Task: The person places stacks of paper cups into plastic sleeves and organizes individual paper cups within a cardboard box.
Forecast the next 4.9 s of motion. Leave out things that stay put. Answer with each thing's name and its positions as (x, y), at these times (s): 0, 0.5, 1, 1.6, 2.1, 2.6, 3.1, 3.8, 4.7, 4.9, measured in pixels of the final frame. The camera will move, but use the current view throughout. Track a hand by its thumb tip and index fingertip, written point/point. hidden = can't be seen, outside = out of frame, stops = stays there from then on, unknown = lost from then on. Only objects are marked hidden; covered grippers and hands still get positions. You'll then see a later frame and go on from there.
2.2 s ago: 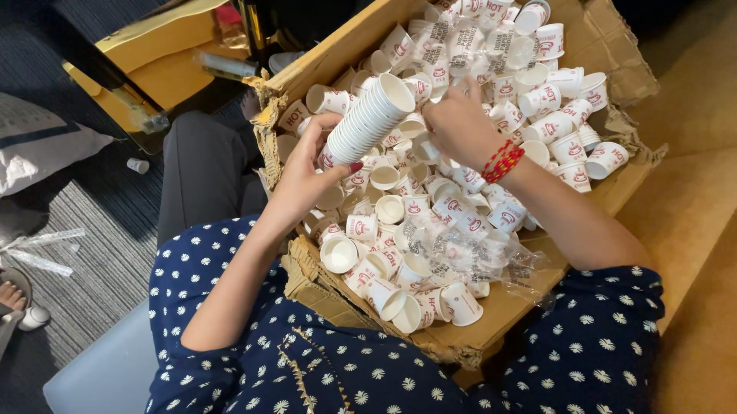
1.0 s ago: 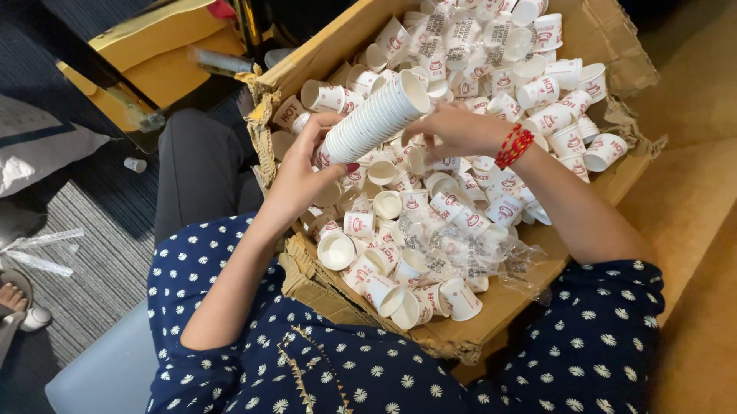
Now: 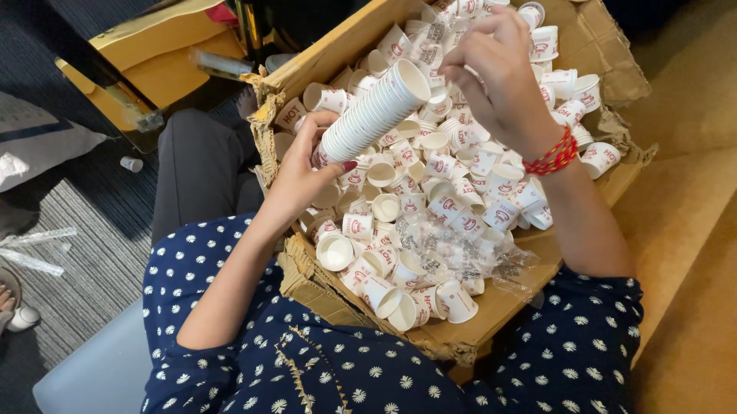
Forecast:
tall stack of paper cups: (371, 113) (374, 111) (369, 111) (371, 108) (369, 113) (373, 108) outside outside outside outside
white paper cup: hidden hidden hidden (407, 47) (427, 58) hidden hidden hidden hidden hidden
left hand: (347, 169)/(342, 124) (342, 169)/(343, 121) (345, 168)/(342, 121) (344, 170)/(341, 123) (346, 170)/(344, 125) (345, 164)/(313, 106) outside outside (428, 110)/(473, 81) (443, 224)/(498, 203)
right hand: (457, 61)/(455, 61) (430, 139)/(439, 132) (445, 69)/(436, 68) (444, 78)/(420, 65) (446, 78)/(435, 69) (442, 91)/(445, 36) (146, 35)/outside outside (322, 90)/(262, 37) (332, 125)/(300, 64)

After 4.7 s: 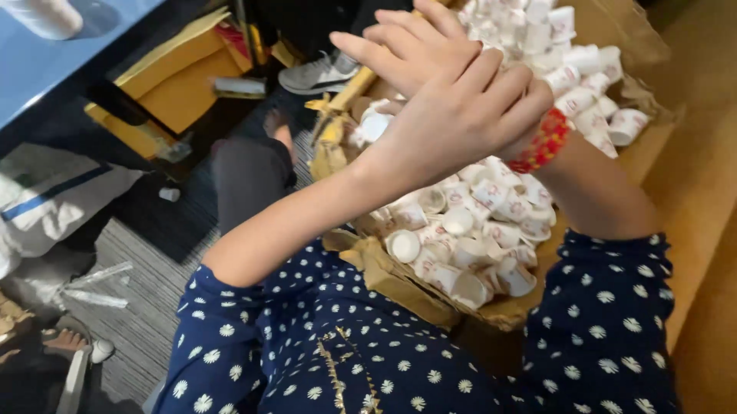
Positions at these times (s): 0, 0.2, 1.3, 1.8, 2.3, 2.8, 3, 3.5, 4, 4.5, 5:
tall stack of paper cups: (41, 14) (41, 14) (41, 14) (41, 14) (41, 14) (41, 14) (41, 14) (94, 14) (201, 218) (308, 290) (268, 339)
clear plastic sleeve: hidden hidden (429, 146) (355, 157) outside outside outside (165, 48) (278, 185) (340, 201) (329, 240)
left hand: (494, 104)/(544, 73) (507, 213)/(569, 190) (387, 173)/(367, 106) (261, 133)/(265, 137) outside outside/(56, 4) (97, 40)/(87, 41) outside (122, 49)/(121, 56) (121, 179)/(98, 192) (242, 184)/(235, 150)
right hand: (383, 92)/(332, 45) (382, 124)/(357, 67) (463, 134)/(460, 115) (330, 78)/(284, 33) outside outside (155, 16)/(147, 6) outside (216, 30)/(215, 30) (278, 54)/(282, 52) (293, 122)/(295, 110)

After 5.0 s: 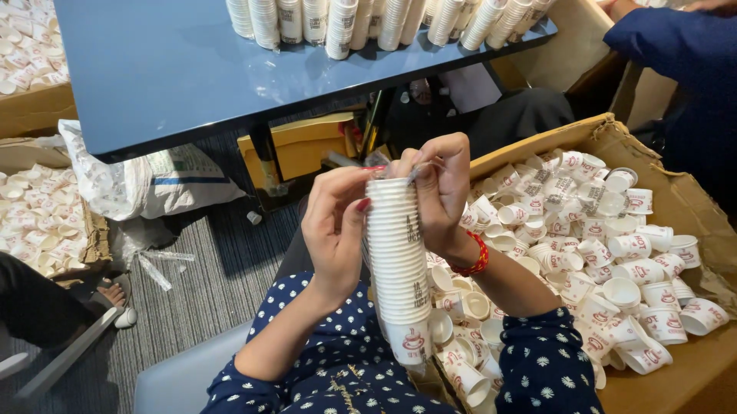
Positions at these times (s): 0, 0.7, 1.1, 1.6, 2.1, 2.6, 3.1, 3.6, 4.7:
tall stack of paper cups: (398, 267) (446, 279) (441, 277) (411, 279) (401, 286) (352, 298) (367, 308) (331, 266) (295, 208)
clear plastic sleeve: (398, 265) (446, 279) (441, 277) (412, 280) (401, 286) (351, 298) (366, 308) (330, 266) (290, 210)
left hand: (363, 196)/(366, 174) (353, 198)/(347, 199) (366, 208)/(353, 200) (350, 208)/(375, 197) (365, 209)/(367, 228) (334, 198)/(351, 222) (350, 227)/(360, 244) (335, 237)/(320, 241) (322, 193)/(298, 138)
right hand: (421, 166)/(421, 160) (400, 172)/(389, 173) (402, 171)/(396, 168) (403, 172)/(399, 169) (395, 187)/(396, 182) (360, 199)/(356, 201) (360, 241)/(370, 223) (353, 257)/(351, 236) (359, 170)/(343, 174)

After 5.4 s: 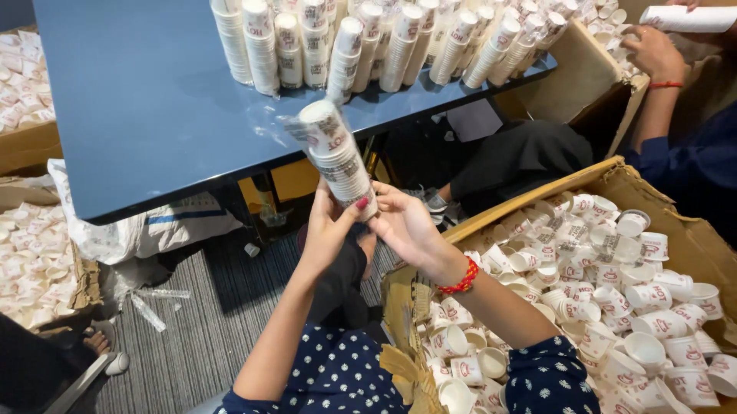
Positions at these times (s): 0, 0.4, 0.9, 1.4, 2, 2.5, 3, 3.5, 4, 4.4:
tall stack of paper cups: (339, 159) (303, 80) (310, 68) (321, 78) (321, 78) (321, 78) (321, 78) hidden hidden hidden
clear plastic sleeve: (335, 155) (303, 80) (310, 68) (321, 78) (321, 78) (321, 78) (321, 78) hidden hidden hidden
clear plastic sleeve: (587, 232) (587, 232) (587, 232) (587, 232) (587, 232) (589, 226) (618, 256) (674, 315) stops
short stack of paper cups: hidden hidden hidden hidden hidden hidden hidden hidden (499, 295) (483, 300)
left hand: (361, 202)/(338, 164) (315, 114)/(294, 94) (320, 112)/(294, 88) (407, 187)/(382, 145) (485, 323)/(507, 297) (452, 320)/(478, 299) (459, 318)/(482, 299) (457, 312)/(480, 285) (481, 323)/(496, 277) (482, 318)/(493, 281)
right hand: (380, 196)/(361, 181) (419, 193)/(412, 174) (456, 225)/(454, 202) (552, 226)/(549, 223) (541, 242)/(540, 227) (605, 225)/(611, 230) (527, 199)/(548, 198) (523, 289)/(510, 270) (498, 319)/(501, 278) (506, 307)/(506, 285)

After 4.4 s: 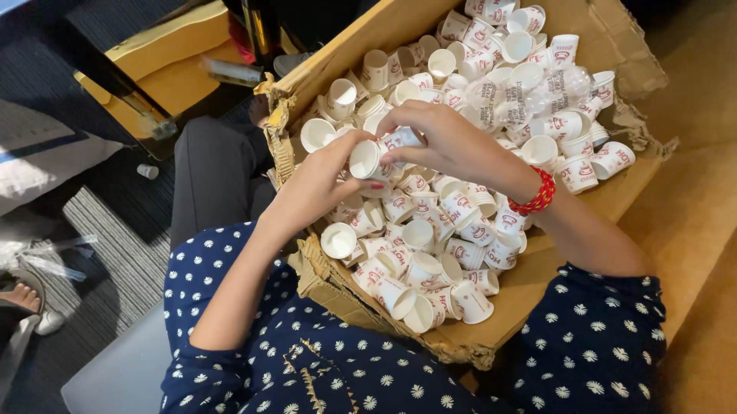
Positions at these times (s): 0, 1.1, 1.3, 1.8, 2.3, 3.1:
short stack of paper cups: (364, 161) (348, 158) (351, 151) (352, 139) (352, 138) (357, 137)
white paper cup: hidden hidden hidden (393, 82) (355, 133) hidden
left hand: (368, 182)/(370, 136) (363, 176)/(363, 137) (362, 176)/(361, 135) (354, 169)/(354, 128) stops
right hand: (386, 161)/(384, 136) (375, 148)/(384, 147) (371, 173)/(366, 162) (407, 108)/(406, 98) (400, 135)/(385, 124) (391, 143)/(392, 133)

